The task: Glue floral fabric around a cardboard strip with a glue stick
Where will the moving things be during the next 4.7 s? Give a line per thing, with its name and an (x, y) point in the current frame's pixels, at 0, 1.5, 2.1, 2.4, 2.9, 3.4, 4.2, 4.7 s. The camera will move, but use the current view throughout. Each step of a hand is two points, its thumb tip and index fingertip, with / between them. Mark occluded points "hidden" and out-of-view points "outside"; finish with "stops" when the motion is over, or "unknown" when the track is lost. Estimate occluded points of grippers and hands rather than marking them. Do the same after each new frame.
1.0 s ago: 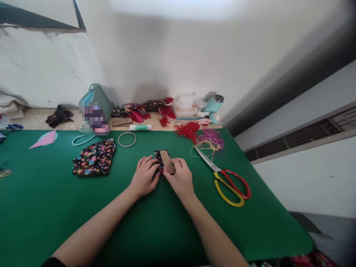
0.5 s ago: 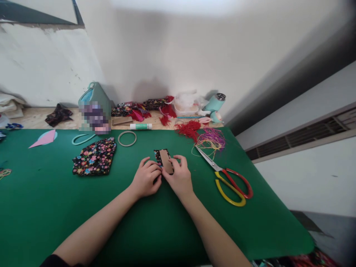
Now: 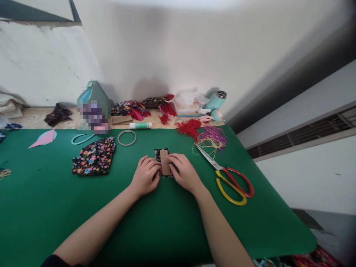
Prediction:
left hand: (159, 171)/(163, 170) (155, 168)/(158, 157) (156, 168)/(158, 157) unknown
right hand: (171, 164)/(165, 159) (163, 179)/(162, 153) (162, 178)/(167, 147) (162, 178)/(166, 147) (162, 177)/(166, 145) (163, 172)/(164, 149) (162, 174)/(162, 151) (161, 178)/(161, 152)

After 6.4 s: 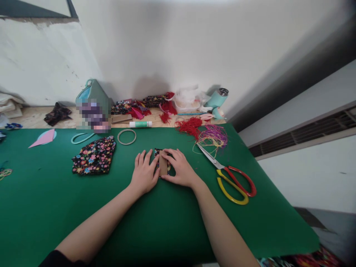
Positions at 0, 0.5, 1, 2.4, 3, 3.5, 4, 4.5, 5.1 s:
green and white glue stick: (141, 124) (141, 124) (141, 124) (143, 124) (161, 162) (161, 176) (160, 179) (185, 159) (178, 160)
white glue stick cap: (132, 125) (132, 125) (132, 125) hidden hidden hidden hidden (125, 152) (121, 151)
left hand: (158, 168)/(159, 155) (157, 167)/(159, 155) (156, 167)/(158, 155) (137, 124)/(139, 122) (152, 169)/(154, 157) (157, 178)/(155, 176) (160, 186)/(162, 168) (127, 153)/(128, 147) (139, 160)/(136, 146)
right hand: (162, 176)/(161, 156) (162, 176)/(161, 156) (163, 175)/(163, 152) (162, 174)/(163, 150) (166, 164)/(162, 150) (163, 164)/(164, 171) (165, 164)/(166, 169) (177, 159)/(183, 161) (174, 162)/(173, 154)

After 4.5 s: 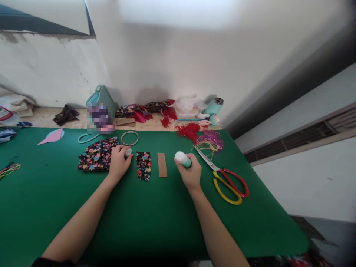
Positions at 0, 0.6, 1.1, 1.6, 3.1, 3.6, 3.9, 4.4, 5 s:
green and white glue stick: (184, 159) (177, 159) (169, 164) (170, 161) (163, 159) (163, 157) (163, 154) (162, 154) (164, 160)
left hand: (130, 153)/(131, 147) (142, 158)/(139, 145) (158, 175)/(166, 170) (161, 174)/(163, 163) (167, 188)/(166, 176) stops
right hand: (176, 159)/(182, 161) (174, 161)/(173, 154) (165, 167)/(163, 159) (165, 164)/(164, 157) (165, 164)/(158, 151) (164, 163)/(158, 150) (163, 160)/(158, 146) (164, 160)/(158, 147) (164, 165)/(158, 151)

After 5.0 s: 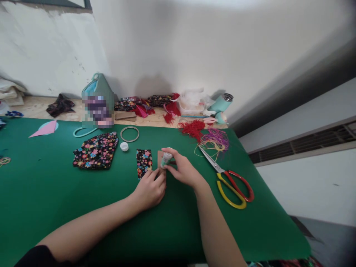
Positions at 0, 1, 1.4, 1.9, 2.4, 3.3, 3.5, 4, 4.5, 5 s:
green and white glue stick: (166, 159) (165, 152) (164, 156) (167, 148) (163, 146) (162, 145) (165, 148) (163, 145) stops
right hand: (166, 165)/(161, 150) (165, 159)/(160, 142) (164, 160)/(158, 145) (166, 155)/(161, 139) (164, 152)/(160, 137) (162, 152)/(164, 133) (164, 155)/(166, 134) (163, 152)/(164, 133) stops

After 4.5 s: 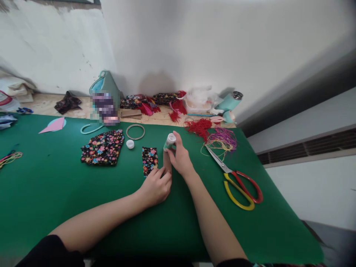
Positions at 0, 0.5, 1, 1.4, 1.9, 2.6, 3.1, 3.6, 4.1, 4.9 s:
green and white glue stick: (170, 143) (169, 142) (169, 144) (168, 143) (170, 147) (168, 142) (168, 146) (174, 150) (174, 144) (172, 143)
right hand: (168, 149)/(173, 131) (168, 149)/(173, 130) (168, 151)/(172, 132) (168, 150)/(172, 131) (169, 154)/(173, 134) (168, 150)/(173, 131) (168, 153)/(171, 134) (173, 156)/(174, 137) (174, 151)/(176, 132) (172, 150)/(175, 131)

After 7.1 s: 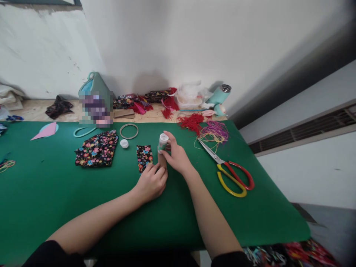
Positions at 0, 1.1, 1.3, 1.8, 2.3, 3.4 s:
green and white glue stick: (162, 143) (165, 151) (161, 152) (162, 152) (166, 148) (165, 151)
right hand: (163, 152)/(164, 132) (164, 158)/(160, 150) (162, 158)/(158, 151) (162, 159)/(158, 152) (165, 156)/(162, 149) (164, 158)/(160, 152)

